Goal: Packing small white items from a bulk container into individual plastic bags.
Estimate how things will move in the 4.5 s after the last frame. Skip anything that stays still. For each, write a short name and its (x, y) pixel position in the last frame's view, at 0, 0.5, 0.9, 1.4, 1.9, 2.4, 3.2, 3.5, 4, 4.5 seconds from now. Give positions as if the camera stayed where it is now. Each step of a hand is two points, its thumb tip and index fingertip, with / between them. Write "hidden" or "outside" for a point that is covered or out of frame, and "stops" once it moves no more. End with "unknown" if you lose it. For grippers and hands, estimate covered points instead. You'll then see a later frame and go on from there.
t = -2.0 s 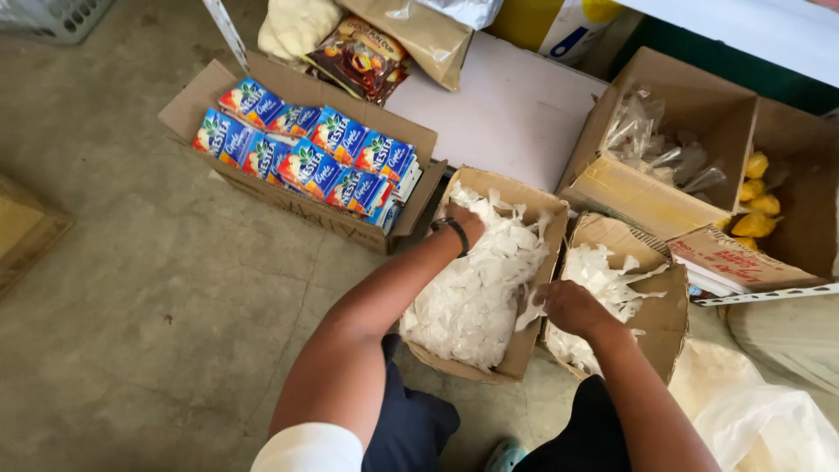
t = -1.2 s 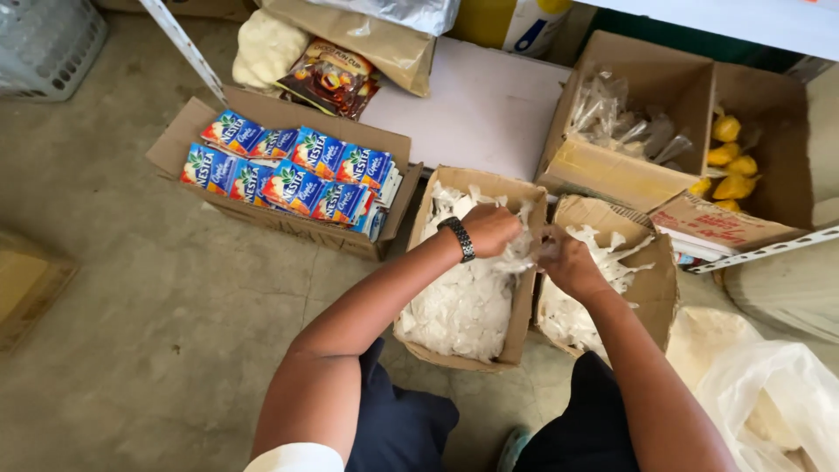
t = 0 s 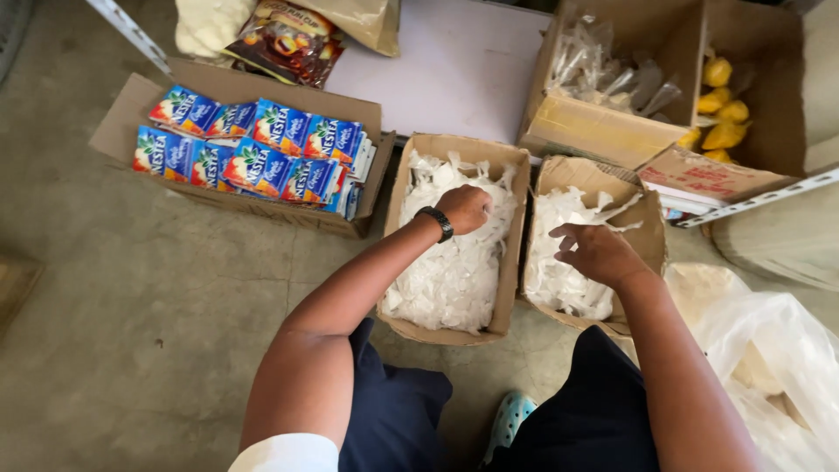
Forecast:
small white plastic packets: hidden hidden (515, 203) (501, 260) (493, 275) (501, 248) (500, 240) (527, 225) hidden hidden
left hand: (482, 212)/(486, 214) (479, 232)/(489, 225) (506, 212)/(497, 209) (516, 193)/(518, 190) (512, 205)/(510, 204) (498, 178)/(504, 173) (501, 209)/(506, 210) (534, 189)/(538, 185) (478, 196)/(485, 195) (448, 215)/(452, 217)
right hand: (558, 254)/(553, 236) (537, 258)/(531, 241) (531, 240)/(535, 209) (518, 247)/(519, 247) (510, 265)/(514, 266) (525, 235)/(520, 234) (509, 226)/(514, 211) (549, 218)/(549, 208) (578, 252)/(578, 240) (541, 257)/(542, 247)

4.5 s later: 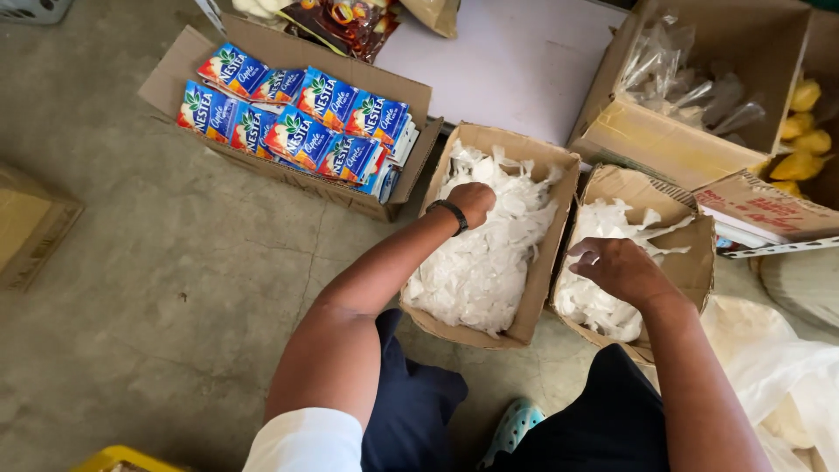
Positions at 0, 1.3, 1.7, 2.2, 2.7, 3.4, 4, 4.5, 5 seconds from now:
small white plastic packets: hidden (533, 234) (524, 240) (517, 255) (520, 242) (559, 245) (537, 288) (622, 272) hidden
left hand: (477, 209)/(481, 211) (559, 221)/(558, 221) (515, 178)/(514, 180) (481, 203)/(485, 201) (482, 192)/(473, 194) (545, 237)/(558, 225) (504, 193)/(511, 189) (494, 193)/(498, 192) (496, 196)/(505, 194)
right hand: (574, 267)/(575, 256) (542, 243)/(554, 230) (535, 241)/(532, 235) (525, 251)/(546, 243) (526, 239)/(543, 236) (569, 221)/(580, 217) (533, 281)/(528, 271) (632, 260)/(649, 255) (621, 275)/(624, 264)

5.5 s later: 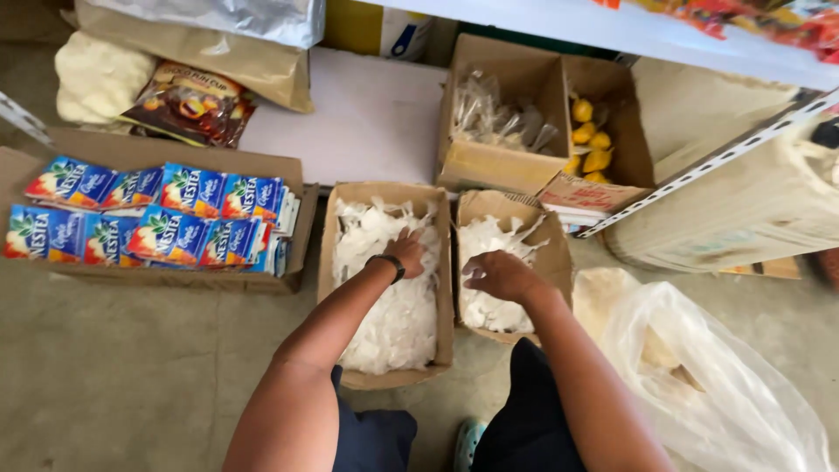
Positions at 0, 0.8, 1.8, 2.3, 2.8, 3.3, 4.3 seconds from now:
small white plastic packets: hidden (458, 245) (440, 273) (439, 280) (446, 264) (506, 256) hidden
left hand: (416, 266)/(424, 254) (435, 215)/(446, 215) (391, 263)/(390, 260) (391, 253)/(388, 254) (423, 258)/(418, 264) (444, 235)/(442, 241) (367, 268)/(371, 260)
right hand: (467, 284)/(468, 273) (458, 253)/(470, 257) (452, 268)/(458, 263) (454, 272)/(447, 267) (457, 270)/(451, 245) (505, 243)/(507, 233) (463, 283)/(467, 278)

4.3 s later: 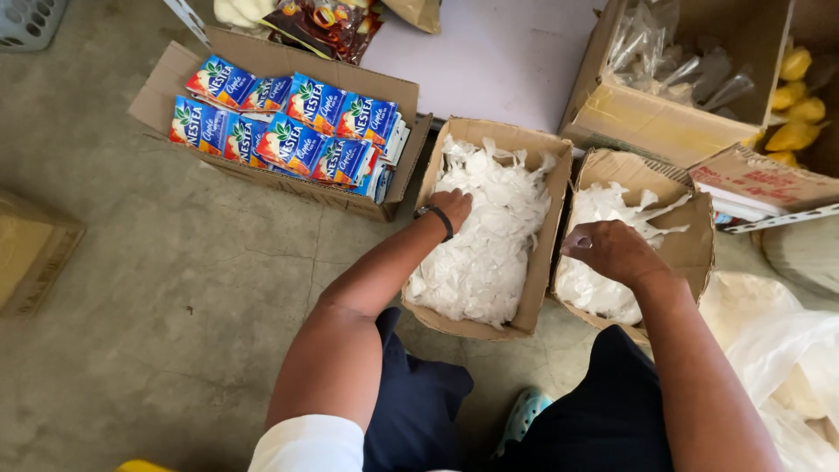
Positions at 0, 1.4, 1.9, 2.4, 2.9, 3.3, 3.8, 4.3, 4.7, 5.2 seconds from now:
small white plastic packets: hidden (525, 242) (513, 241) (534, 243) (636, 247) hidden hidden hidden hidden hidden
left hand: (457, 211)/(462, 204) (439, 217)/(437, 215) (508, 215)/(503, 215) (547, 219)/(543, 216) (586, 187)/(590, 173) (509, 210)/(513, 204) (447, 223)/(448, 216) (428, 223)/(432, 220) (419, 220)/(415, 223) (409, 229)/(405, 230)
right hand: (564, 251)/(571, 246) (530, 237)/(555, 245) (539, 240)/(542, 238) (540, 232)/(547, 221) (635, 249)/(658, 214) (606, 363)/(615, 292) unknown

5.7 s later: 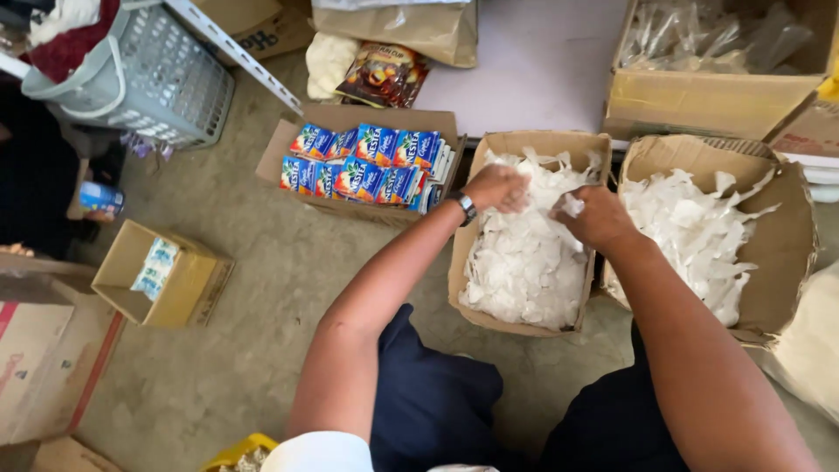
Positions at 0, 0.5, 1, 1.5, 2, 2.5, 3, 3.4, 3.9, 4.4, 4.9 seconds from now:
small white plastic packets: (566, 214) (575, 210) (564, 209) (566, 228) (537, 232) (553, 215) (667, 260) hidden hidden hidden hidden
left hand: (517, 193)/(512, 196) (528, 253)/(539, 252) (549, 243)/(545, 241) (515, 207)/(515, 208) (533, 204)/(538, 204) (531, 187)/(535, 187) (508, 212)/(511, 214) (499, 222)/(503, 221) (527, 234)/(540, 223) (535, 241)/(540, 236) (568, 226)/(578, 221)
right hand: (545, 218)/(557, 207) (560, 208)/(571, 194) (558, 203)/(568, 197) (561, 222)/(577, 215) (541, 220)/(546, 214) (560, 209)/(570, 207) (679, 258)/(684, 256) (613, 256)/(619, 249) (578, 255)/(581, 244) (563, 251)/(573, 241) (573, 210)/(587, 214)

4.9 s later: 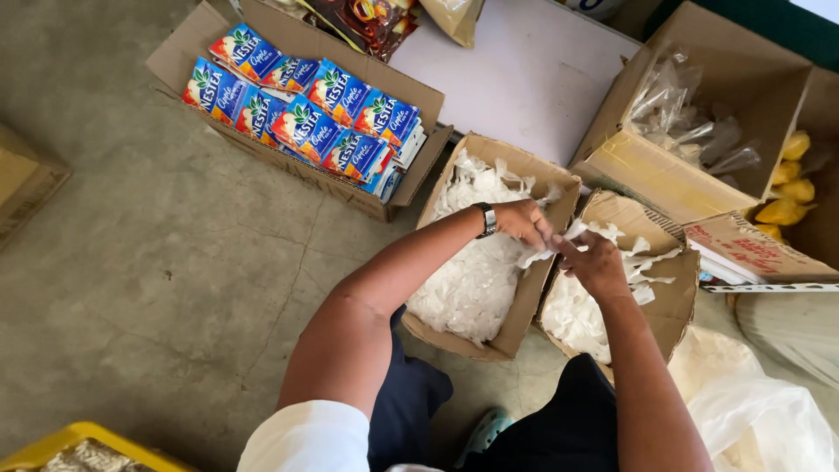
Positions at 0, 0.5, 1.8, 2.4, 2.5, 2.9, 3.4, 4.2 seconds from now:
small white plastic packets: (541, 250) (547, 235) (538, 270) (525, 261) (530, 250) (506, 246) (508, 221) (550, 221)
left hand: (541, 251)/(550, 247) (504, 211)/(503, 214) (477, 227)/(482, 225) (501, 225)/(501, 226) (514, 222)/(524, 215) (494, 236)/(504, 234) (490, 221)/(497, 224) (556, 229)/(564, 225)
right hand: (558, 241)/(563, 245) (566, 232)/(563, 233) (546, 274)/(561, 249) (531, 263)/(540, 251) (525, 256)/(538, 240) (510, 269)/(514, 265) (513, 246)/(523, 237) (535, 235)/(552, 211)

